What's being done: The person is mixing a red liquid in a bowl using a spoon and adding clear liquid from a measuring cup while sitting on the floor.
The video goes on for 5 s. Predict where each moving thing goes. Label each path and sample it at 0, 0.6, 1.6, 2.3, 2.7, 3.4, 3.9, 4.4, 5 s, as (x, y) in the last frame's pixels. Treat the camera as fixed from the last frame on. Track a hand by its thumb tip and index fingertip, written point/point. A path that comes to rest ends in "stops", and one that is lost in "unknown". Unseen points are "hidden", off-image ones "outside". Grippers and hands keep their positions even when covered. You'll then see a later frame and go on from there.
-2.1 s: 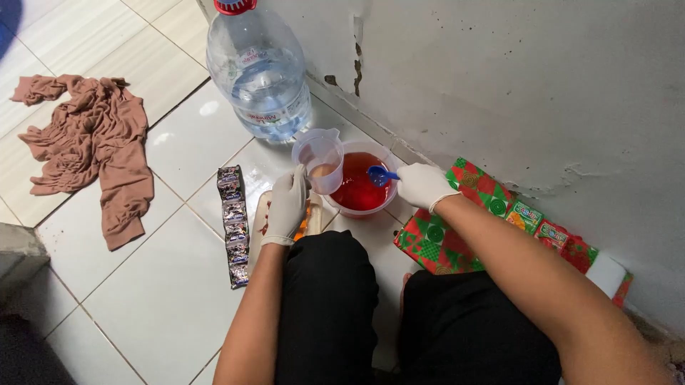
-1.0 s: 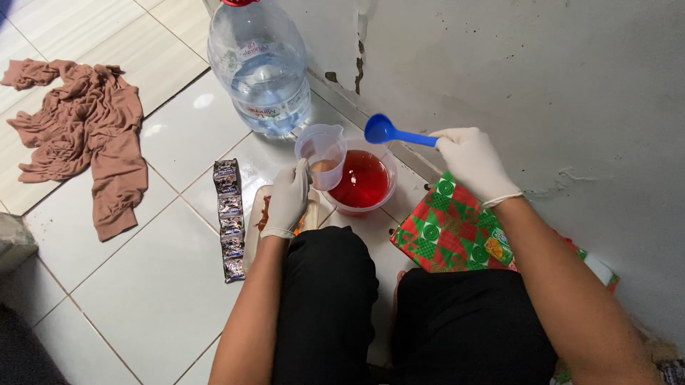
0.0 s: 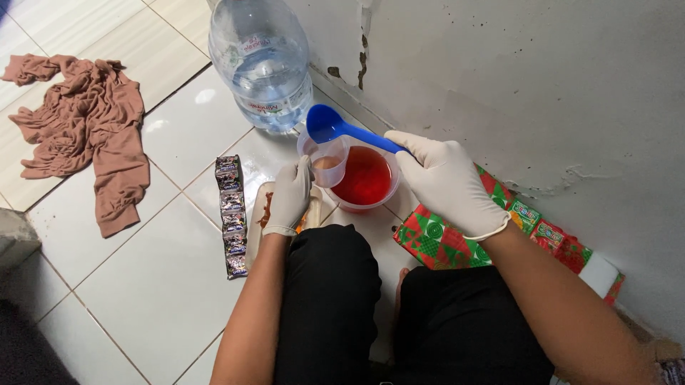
blue plastic ladle: (354, 132) (348, 124) (353, 118) (392, 107) (393, 154) (391, 172) (392, 169) (399, 148) (385, 121)
right hand: (409, 161)/(383, 139) (410, 159)/(383, 131) (424, 155)/(391, 126) (439, 136)/(424, 123) (422, 161)/(411, 162) (407, 175)/(415, 184) (412, 170)/(417, 180) (435, 155)/(425, 155) (441, 143)/(426, 137)

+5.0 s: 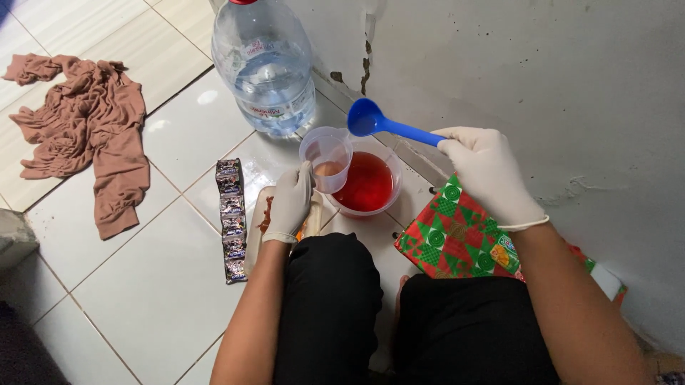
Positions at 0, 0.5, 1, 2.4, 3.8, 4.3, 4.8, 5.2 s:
blue plastic ladle: (391, 126) (361, 143) (356, 145) (353, 133) (396, 177) (397, 182) (401, 170) (404, 147)
right hand: (446, 149)/(431, 142) (420, 167)/(398, 157) (414, 170)/(390, 153) (417, 165)/(393, 143) (417, 178)/(418, 186) (413, 183)/(416, 192) (425, 173)/(427, 184) (439, 157)/(430, 155)

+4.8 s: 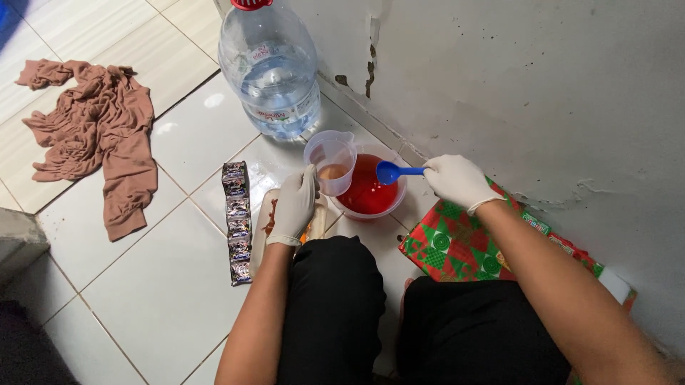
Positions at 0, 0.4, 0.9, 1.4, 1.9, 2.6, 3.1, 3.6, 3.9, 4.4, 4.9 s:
blue plastic ladle: (405, 171) (408, 149) (397, 131) (367, 145) (363, 144) (359, 140) (363, 133) (405, 132) (402, 169) (400, 185) (402, 176)
right hand: (429, 175)/(431, 185) (444, 159)/(435, 157) (448, 151)/(432, 143) (422, 168)/(399, 156) (417, 166)/(397, 152) (419, 166)/(393, 145) (424, 160)/(398, 141) (442, 148)/(434, 145) (431, 173)/(421, 175) (417, 184)/(419, 193) (423, 177)/(427, 186)

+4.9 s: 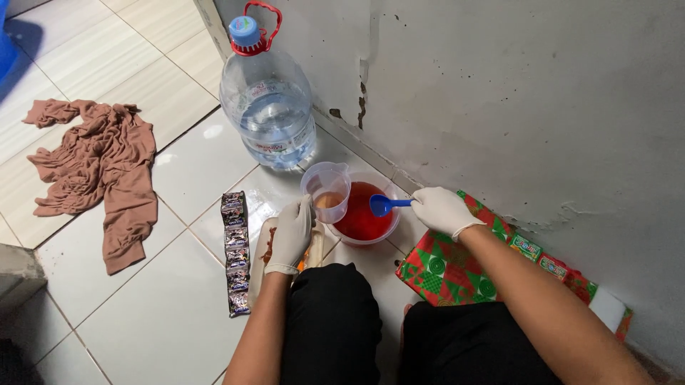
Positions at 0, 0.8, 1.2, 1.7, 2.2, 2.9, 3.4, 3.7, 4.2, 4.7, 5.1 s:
blue plastic ladle: (395, 203) (403, 165) (377, 167) (362, 176) (359, 176) (356, 171) (354, 168) (356, 161) (357, 155) (382, 133) (390, 199)
right hand: (415, 204)/(420, 212) (444, 179)/(435, 174) (428, 188)/(412, 180) (414, 197)/(392, 185) (408, 197)/(383, 184) (412, 196)/(387, 178) (412, 196)/(389, 178) (416, 192)/(393, 170) (422, 187)/(401, 167) (435, 160)/(420, 157) (422, 209)/(418, 210)

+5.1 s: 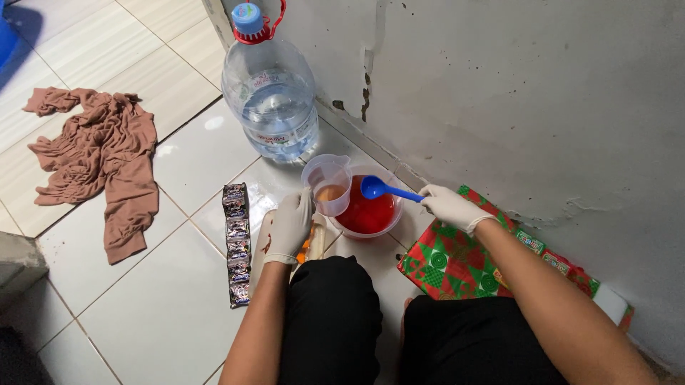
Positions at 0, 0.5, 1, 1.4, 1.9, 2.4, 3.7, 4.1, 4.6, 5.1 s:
blue plastic ladle: (392, 190) (397, 197) (395, 200) (401, 188) (401, 153) (363, 176) (447, 182) (575, 224) outside outside
clear plastic measuring cup: (327, 184) (327, 184) (327, 184) (329, 184) (332, 184) (334, 191) (398, 184) (524, 199) outside outside
left hand: (311, 191)/(310, 220) (311, 191)/(311, 217) (310, 190)/(311, 218) (311, 190)/(311, 217) (313, 190)/(314, 218) (318, 190)/(316, 219) (379, 176)/(376, 208) (502, 196)/(481, 222) (646, 276)/(598, 298) (651, 320)/(617, 341)
right hand: (424, 201)/(420, 202) (423, 209)/(408, 201) (414, 207)/(414, 212) (426, 195)/(421, 199) (445, 178)/(427, 167) (409, 202)/(384, 182) (492, 212)/(489, 205) (630, 256)/(637, 247) outside outside

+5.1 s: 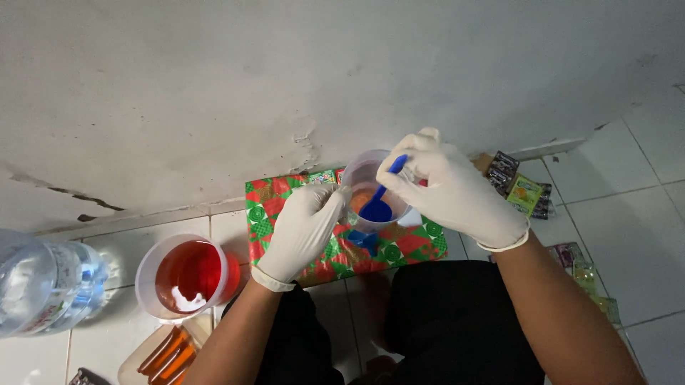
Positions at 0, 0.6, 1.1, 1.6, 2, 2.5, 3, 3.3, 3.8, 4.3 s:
blue plastic ladle: (381, 191) (383, 199) (353, 184) (322, 181) (287, 187) (221, 187) (166, 163) (161, 182) (181, 261) (188, 261)
clear plastic measuring cup: (374, 190) (378, 196) (351, 187) (315, 179) (275, 184) (190, 213) (119, 261) (105, 297) (91, 316) (111, 312)
left hand: (342, 193)/(343, 224) (350, 204)/(342, 231) (321, 198)/(330, 220) (289, 196)/(303, 220) (248, 205)/(265, 231) (155, 236)/(186, 254) (88, 290)/(125, 300) (77, 332)/(118, 328) (70, 352)/(111, 349) (100, 337)/(128, 355)
right hand: (383, 176)/(392, 184) (375, 194)/(386, 202) (355, 179)/(354, 189) (335, 184)/(330, 185) (302, 178)/(296, 180) (266, 140)/(253, 135) (222, 110)/(219, 119) (200, 142)/(195, 148) (192, 249)/(187, 247) (189, 249)/(192, 252)

